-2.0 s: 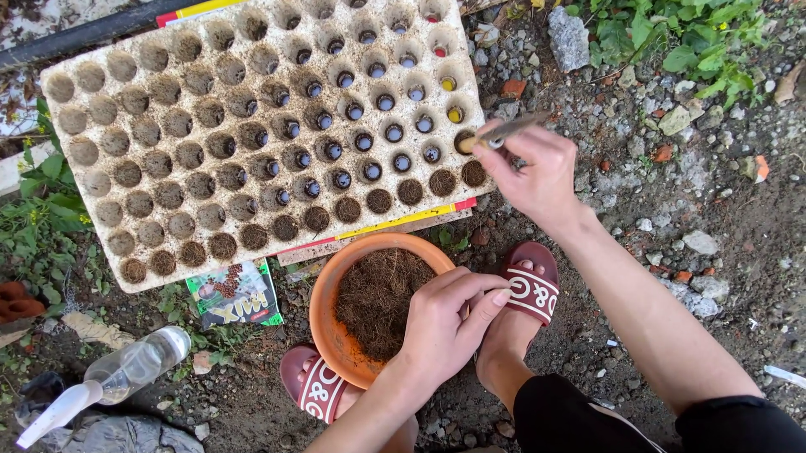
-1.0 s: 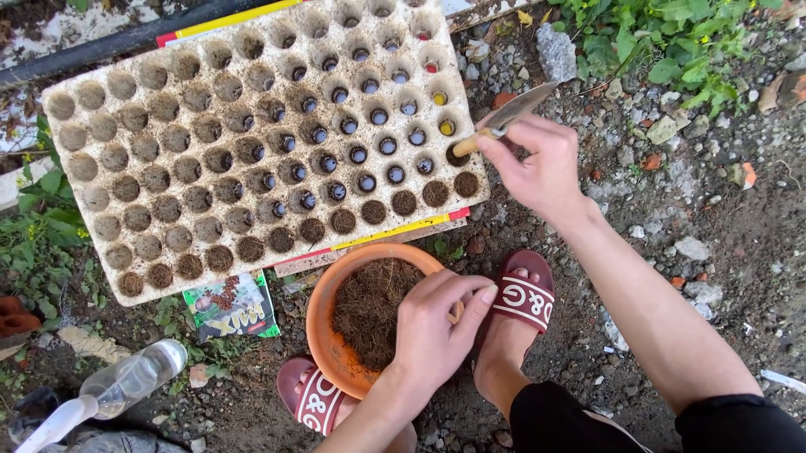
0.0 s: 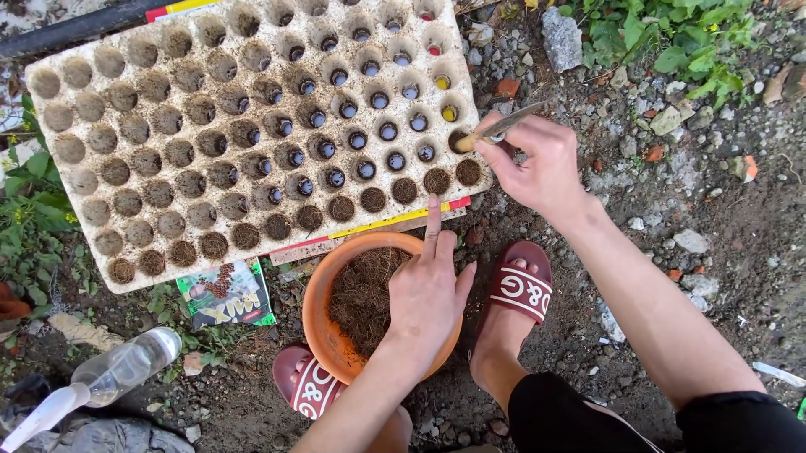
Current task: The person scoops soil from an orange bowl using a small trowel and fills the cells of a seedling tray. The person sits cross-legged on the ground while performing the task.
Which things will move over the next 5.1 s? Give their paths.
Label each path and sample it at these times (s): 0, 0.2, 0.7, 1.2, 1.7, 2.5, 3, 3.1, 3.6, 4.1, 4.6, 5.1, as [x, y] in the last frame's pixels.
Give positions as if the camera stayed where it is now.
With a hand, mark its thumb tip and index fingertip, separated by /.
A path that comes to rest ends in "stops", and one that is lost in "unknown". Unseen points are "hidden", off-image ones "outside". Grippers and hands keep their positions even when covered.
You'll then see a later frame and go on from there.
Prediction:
small trowel with wooden handle: [492, 133] [513, 117] [500, 132] [484, 130] [509, 110] [488, 123] [497, 119] [487, 128] [516, 105] [492, 122] [482, 122] [481, 124]
right hand: [472, 138]/[470, 137] [490, 124]/[486, 121] [484, 136]/[481, 140] [461, 135]/[460, 139] [493, 122]/[492, 129] [464, 128]/[463, 132] [471, 124]/[466, 127] [468, 128]/[465, 132] [498, 107]/[499, 116] [474, 128]/[486, 142] [470, 131]/[474, 139] [469, 131]/[477, 142]

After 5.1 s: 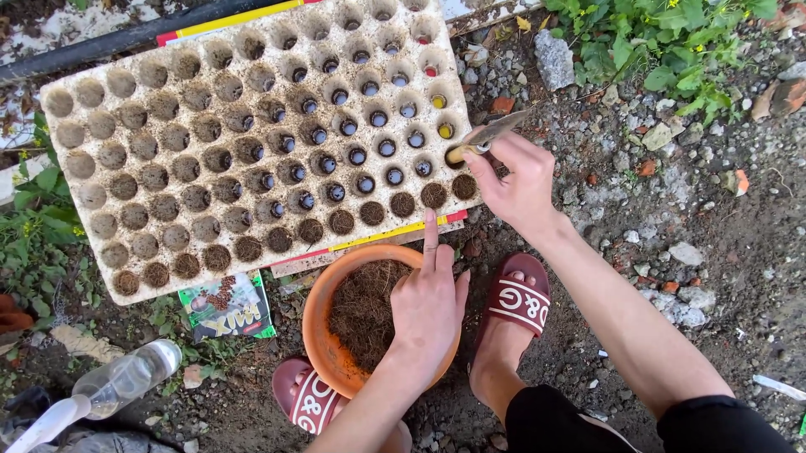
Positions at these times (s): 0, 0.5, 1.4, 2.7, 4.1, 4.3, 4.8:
small trowel with wooden handle: [479, 142] [489, 141] [484, 144] [531, 131] [626, 114] [648, 118] [660, 118]
left hand: [468, 274]/[444, 263] [468, 275]/[444, 264] [471, 279]/[452, 267] [224, 307]/[203, 300] [443, 192]/[442, 190] [462, 154]/[450, 161] [470, 154]/[455, 149]
right hand: [468, 150]/[475, 159] [470, 152]/[468, 153] [470, 148]/[472, 157] [533, 133]/[527, 136] [603, 108]/[581, 108] [623, 117]/[602, 112] [633, 117]/[614, 110]

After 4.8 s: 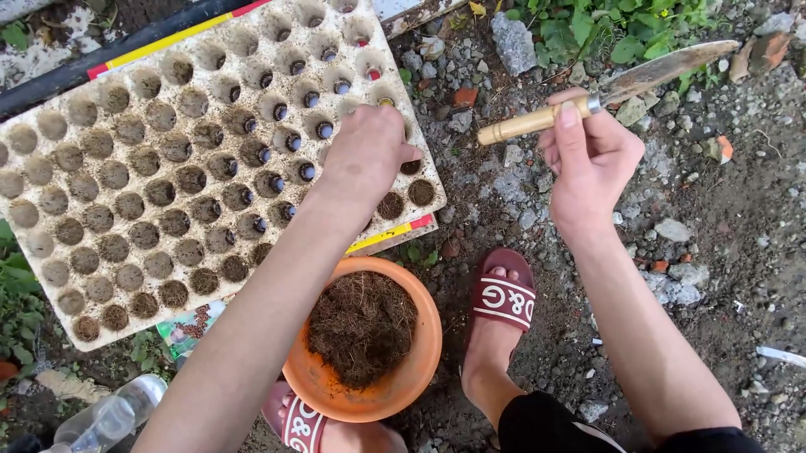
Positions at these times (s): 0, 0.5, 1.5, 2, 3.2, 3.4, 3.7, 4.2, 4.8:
small trowel with wooden handle: [594, 102] [474, 122] [454, 144] [335, 302] [387, 329] [378, 334] [380, 331] [377, 357] [369, 349]
left hand: [412, 158]/[398, 153] [181, 341]/[183, 341] [169, 355]/[170, 356] [350, 350]/[341, 326] [291, 408]/[289, 403] [297, 406]/[296, 401] stops
right hand: [566, 104]/[546, 98] [451, 132]/[446, 134] [439, 149]/[441, 161] [325, 324]/[346, 330] [404, 343]/[398, 333] [396, 350]/[387, 342] [395, 335]/[389, 329] [393, 372]/[385, 370] [385, 361]/[375, 359]

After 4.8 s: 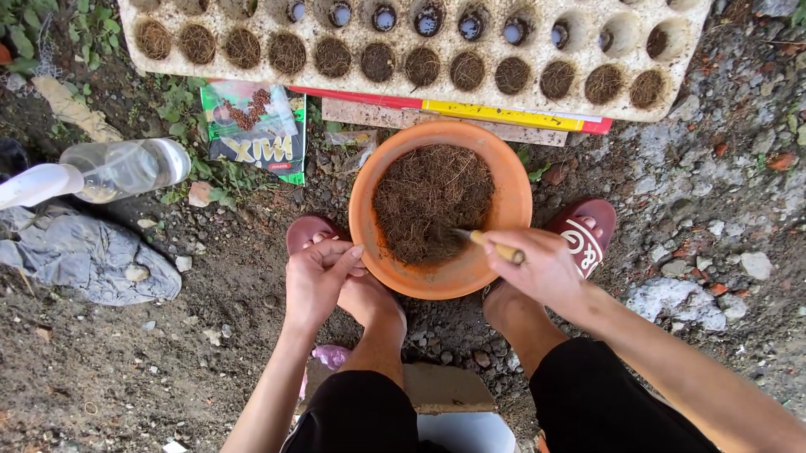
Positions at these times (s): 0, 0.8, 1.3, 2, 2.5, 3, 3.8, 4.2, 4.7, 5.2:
small trowel with wooden handle: [474, 235] [461, 253] [478, 246] [464, 251] [473, 254] [455, 264] [514, 239] [468, 256] [465, 269] [501, 247]
left hand: [362, 250]/[364, 252] [363, 245]/[364, 244] [358, 239]/[358, 235] stops
right hand: [486, 255]/[477, 248] [486, 269]/[467, 257] [517, 240]/[504, 234] [489, 265]/[473, 254] [513, 242]/[501, 239] [482, 275]/[469, 262] [576, 224]/[549, 225] [492, 270]/[479, 255] [494, 280]/[480, 270] [559, 236]/[536, 235]

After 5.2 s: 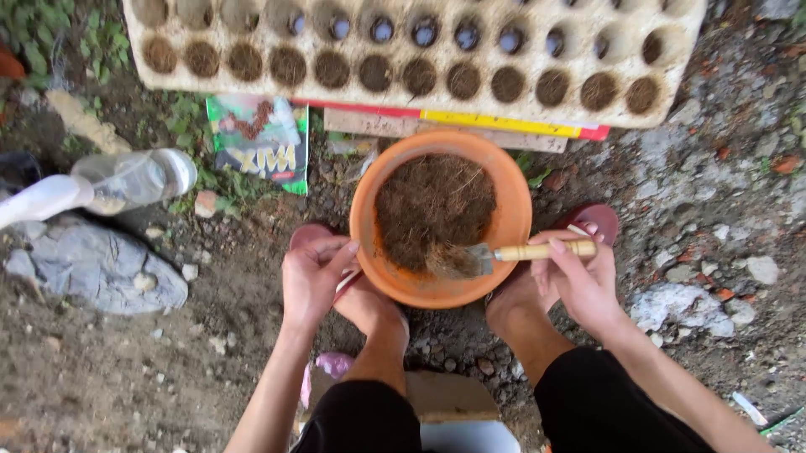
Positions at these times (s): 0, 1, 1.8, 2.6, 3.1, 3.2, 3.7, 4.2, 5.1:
small trowel with wooden handle: [496, 254] outside outside outside [797, 58] [784, 59] outside [749, 69] [749, 88]
left hand: [358, 246]/[356, 243] [590, 157]/[582, 121] [662, 63]/outside [632, 70]/[646, 10] [638, 74]/[649, 14] [641, 77]/[652, 17] [624, 64]/[628, 12] [616, 68]/[621, 17] [667, 83]/[686, 19]
right hand: [553, 243]/[530, 242] outside outside outside outside [788, 107]/outside outside [724, 143]/[780, 103] [704, 172]/[743, 136]

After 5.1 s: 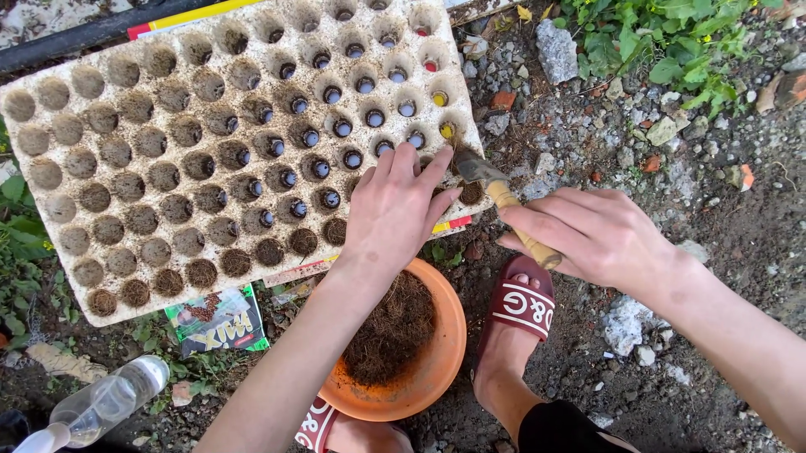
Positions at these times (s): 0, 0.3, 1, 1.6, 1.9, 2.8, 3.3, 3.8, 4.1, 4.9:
small trowel with wooden handle: [494, 186] [488, 181] [508, 181] [459, 232] [439, 278] [649, 166] [518, 155] [533, 136] [498, 146] [517, 138]
left hand: [457, 190]/[444, 151] [458, 190]/[446, 155] [414, 209]/[408, 206] [463, 309]/[478, 294] [469, 304]/[461, 278] [502, 338]/[457, 358] [502, 340]/[457, 370] [497, 339]/[449, 370] [498, 341]/[453, 372] [497, 338]/[462, 365]
right hand: [505, 246]/[504, 219] [500, 232]/[494, 210] [538, 215]/[536, 194] [517, 271]/[510, 251] [477, 313]/[474, 297] [577, 180]/[582, 172] [479, 168]/[485, 152] [493, 143]/[498, 130] [467, 159]/[471, 145] [485, 148]/[491, 132]

